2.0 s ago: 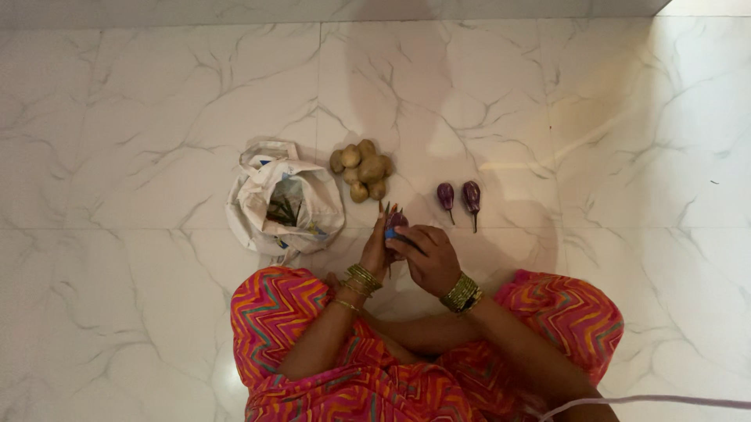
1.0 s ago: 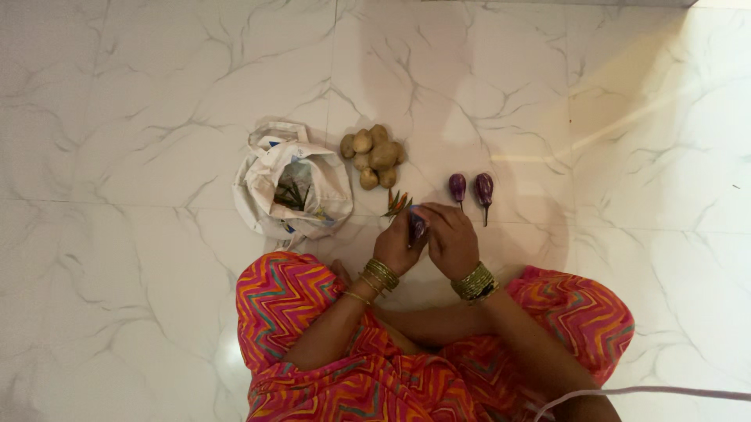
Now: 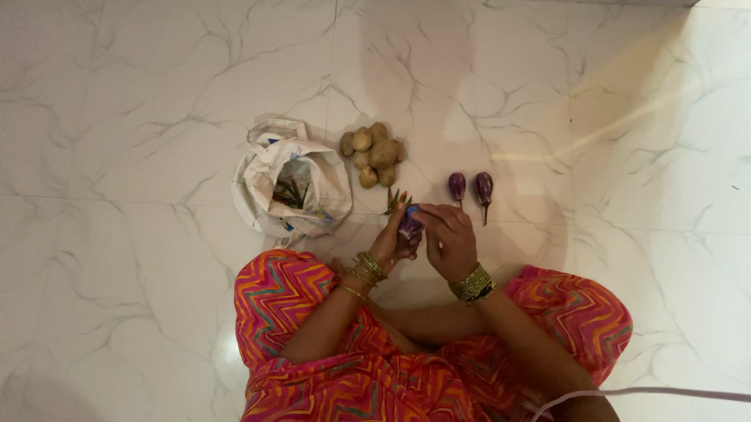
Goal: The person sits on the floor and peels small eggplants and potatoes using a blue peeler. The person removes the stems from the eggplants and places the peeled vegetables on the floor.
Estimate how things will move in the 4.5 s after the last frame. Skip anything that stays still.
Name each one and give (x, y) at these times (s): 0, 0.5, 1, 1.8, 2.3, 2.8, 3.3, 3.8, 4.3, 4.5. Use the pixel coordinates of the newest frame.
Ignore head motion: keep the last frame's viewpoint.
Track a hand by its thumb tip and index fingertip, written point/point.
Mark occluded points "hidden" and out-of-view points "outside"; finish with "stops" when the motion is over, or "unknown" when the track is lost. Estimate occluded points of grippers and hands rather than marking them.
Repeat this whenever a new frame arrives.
blue peeler: (414, 212) (404, 223) (414, 210) (432, 218) (430, 209) (441, 217) (480, 204) (475, 208) stops
striped purple eggplant: (411, 224) (409, 224) (408, 223) (412, 223) (414, 221) (425, 228) (469, 211) stops
white cloth bag: (292, 185) (292, 185) (292, 185) (292, 185) (292, 185) (292, 185) (292, 185) (292, 185) (270, 184) (275, 189)
left hand: (400, 204)/(416, 229) (397, 204)/(422, 216) (392, 199)/(418, 214) (403, 206)/(415, 211) (404, 202)/(407, 197) (422, 215)/(427, 203) (327, 185)/(320, 176) (276, 176)/(248, 158) (281, 188)/(270, 188) (281, 204)/(273, 202)
right hand: (431, 224)/(417, 212) (422, 233)/(406, 225) (432, 223)/(418, 211) (436, 224)/(430, 205) (428, 214)/(425, 195) (423, 227)/(433, 200) (463, 213)/(484, 193) (461, 215)/(477, 195) stops

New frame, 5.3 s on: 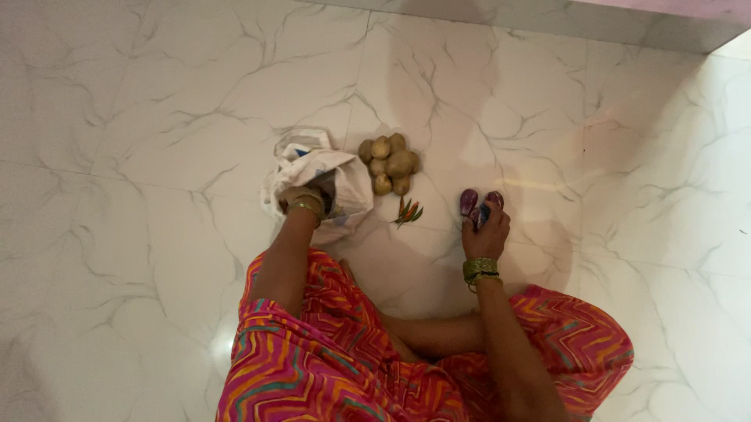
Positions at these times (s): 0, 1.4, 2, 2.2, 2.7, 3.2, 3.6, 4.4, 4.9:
blue peeler: (483, 215) (497, 212) (500, 204) (490, 201) (438, 228) (431, 226) (450, 229) (429, 224) (425, 222)
round brown potato: hidden hidden (326, 172) (385, 191) (427, 237) (428, 236) (434, 229) (425, 231) (420, 229)
white cloth bag: (319, 186) (282, 190) (294, 184) stops
left hand: (319, 193)/(311, 183) (274, 209)/(261, 208) (338, 177)/(323, 157) (392, 204)/(378, 173) (438, 247)/(430, 218) (440, 245)/(430, 218) (442, 245)/(428, 213) (434, 243)/(430, 210) (435, 241)/(420, 210)
right hand: (467, 220)/(488, 202) (494, 213)/(503, 199) (497, 204)/(504, 192) (490, 205)/(491, 189) (450, 243)/(439, 226) (447, 244)/(435, 223) (454, 228)/(449, 212) (445, 242)/(433, 222) (442, 239)/(429, 225)

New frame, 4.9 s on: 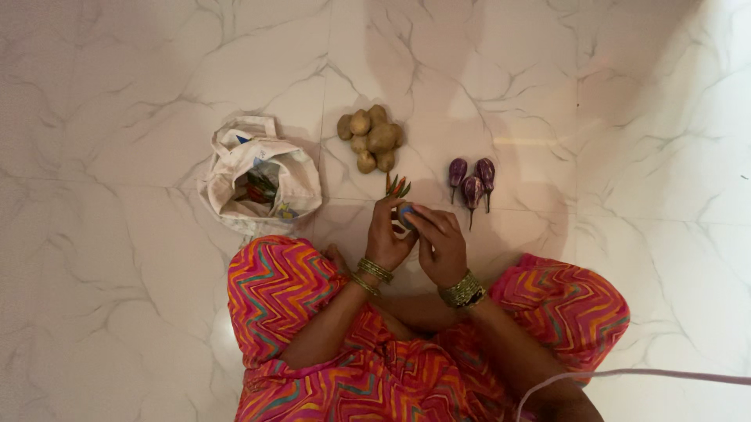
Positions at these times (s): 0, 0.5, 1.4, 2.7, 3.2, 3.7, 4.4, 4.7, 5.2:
blue peeler: (406, 211) (407, 208) (423, 208) (425, 216) (413, 216) (408, 225) (406, 225) (407, 227) (404, 234)
round brown potato: (404, 217) (404, 214) (414, 216) (404, 216) (393, 215) (332, 158) (346, 155) stops
left hand: (421, 227)/(402, 197) (416, 225)/(399, 196) (419, 229)/(409, 195) (410, 218)/(411, 207) (382, 205)/(398, 210) (346, 156)/(326, 149) (353, 169)/(334, 143) (350, 160)/(328, 130) (260, 204)/(265, 191)
right hand: (425, 228)/(410, 215) (424, 228)/(410, 211) (436, 215)/(426, 196) (434, 221)/(423, 199) (422, 223)/(412, 207) (417, 230)/(405, 216) (417, 230)/(404, 217) (418, 231)/(405, 218) (415, 239)/(401, 226)

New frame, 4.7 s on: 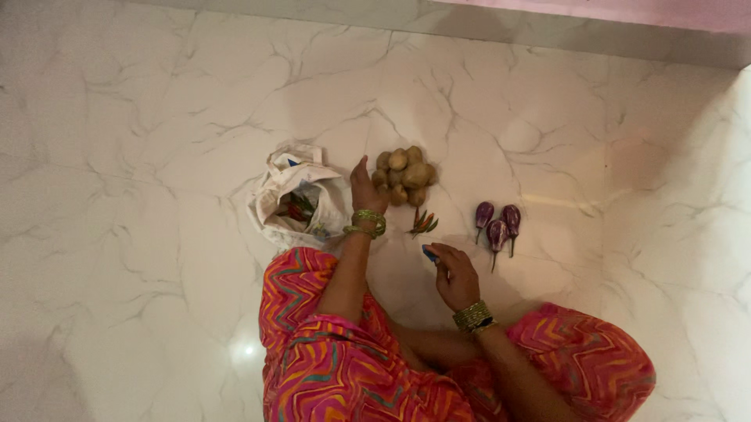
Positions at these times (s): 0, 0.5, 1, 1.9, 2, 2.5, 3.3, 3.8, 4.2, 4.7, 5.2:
blue peeler: (429, 253) (425, 259) (424, 260) (423, 258) (423, 259) (432, 252) (452, 238) (443, 238) (442, 237) (428, 240) (443, 246)
left hand: (382, 184)/(365, 154) (293, 215)/(299, 204) (285, 192)/(286, 181) (289, 206)/(295, 195) (291, 206)/(296, 196) (302, 188)/(300, 174) (430, 251)/(434, 237) (429, 249)/(435, 235) (430, 248)/(435, 236) (426, 244)/(432, 236) (430, 247)/(432, 241)
right hand: (439, 258)/(428, 244) (435, 266)/(423, 251) (435, 266)/(422, 250) (435, 265)/(421, 250) (434, 265)/(421, 251) (440, 259)/(431, 243) (454, 244)/(452, 226) (448, 251)/(442, 233) (450, 251)/(442, 235) (438, 257)/(429, 243) (447, 247)/(442, 230)

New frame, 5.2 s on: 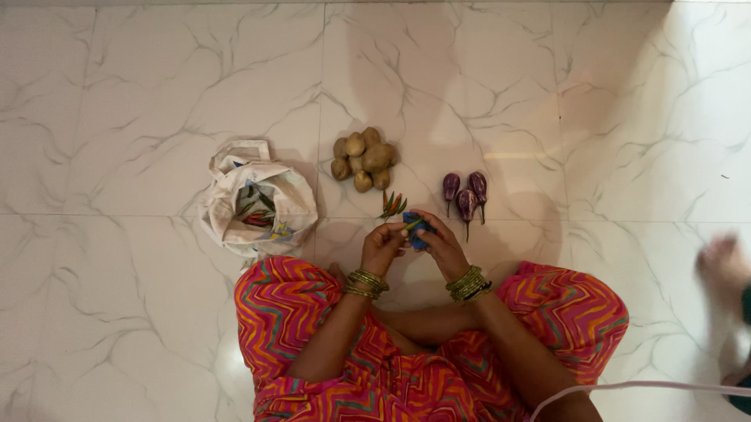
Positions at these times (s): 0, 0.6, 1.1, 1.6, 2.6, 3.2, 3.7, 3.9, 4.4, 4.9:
blue peeler: (417, 230) (418, 232) (424, 231) (422, 231) (425, 229) (426, 228) (426, 226) (434, 217) (409, 226) (407, 225)
left hand: (404, 233)/(406, 227) (409, 231)/(408, 232) (408, 235)/(412, 236) (406, 234)/(411, 237) (410, 238)/(413, 241) (412, 235)/(412, 242) (408, 232)/(409, 243) (400, 227)/(404, 236) stops
right hand: (420, 231)/(413, 214) (411, 230)/(407, 220) (418, 225)/(414, 217) (425, 221)/(417, 216) (423, 219)/(417, 215) (423, 219)/(418, 215) (424, 219)/(419, 212) (429, 223)/(430, 204) (418, 235)/(408, 219) (416, 239)/(402, 222)

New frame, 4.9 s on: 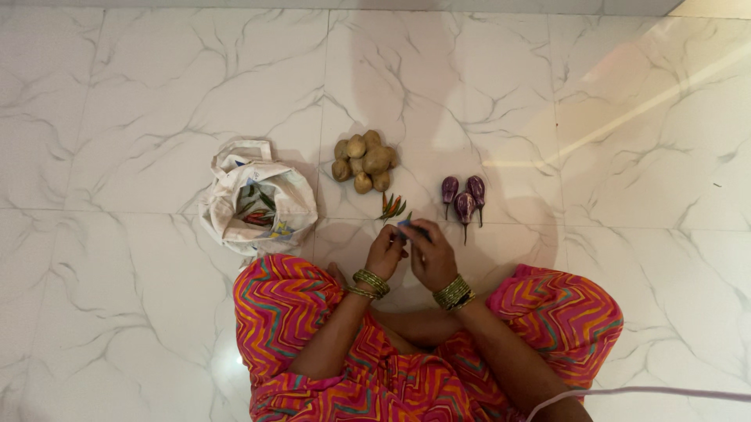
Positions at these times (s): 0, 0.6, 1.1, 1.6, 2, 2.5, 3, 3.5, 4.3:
blue peeler: (407, 227) (430, 224) (433, 222) (433, 223) (436, 224) (432, 223) (433, 227) (427, 229) (419, 232)
light green chili: (407, 219) (398, 222) (378, 209) hidden hidden hidden (390, 232) (390, 232) hidden
bunch of red and green chilies: (392, 207) (392, 207) (392, 207) (395, 211) (399, 213) (406, 224) stops
left hand: (401, 237)/(403, 237) (396, 232)/(398, 235) (381, 216)/(368, 211) (392, 220)/(383, 203) (404, 233)/(394, 207) (408, 235)/(403, 216) (271, 201)/(271, 198) (257, 212)/(265, 203) (390, 231)/(393, 218)
right hand: (416, 242)/(403, 225) (430, 228)/(425, 211) (433, 228)/(430, 210) (432, 228)/(429, 210) (434, 228)/(431, 209) (431, 229)/(427, 210) (433, 234)/(428, 215) (426, 235)/(422, 217) (424, 240)/(421, 222)

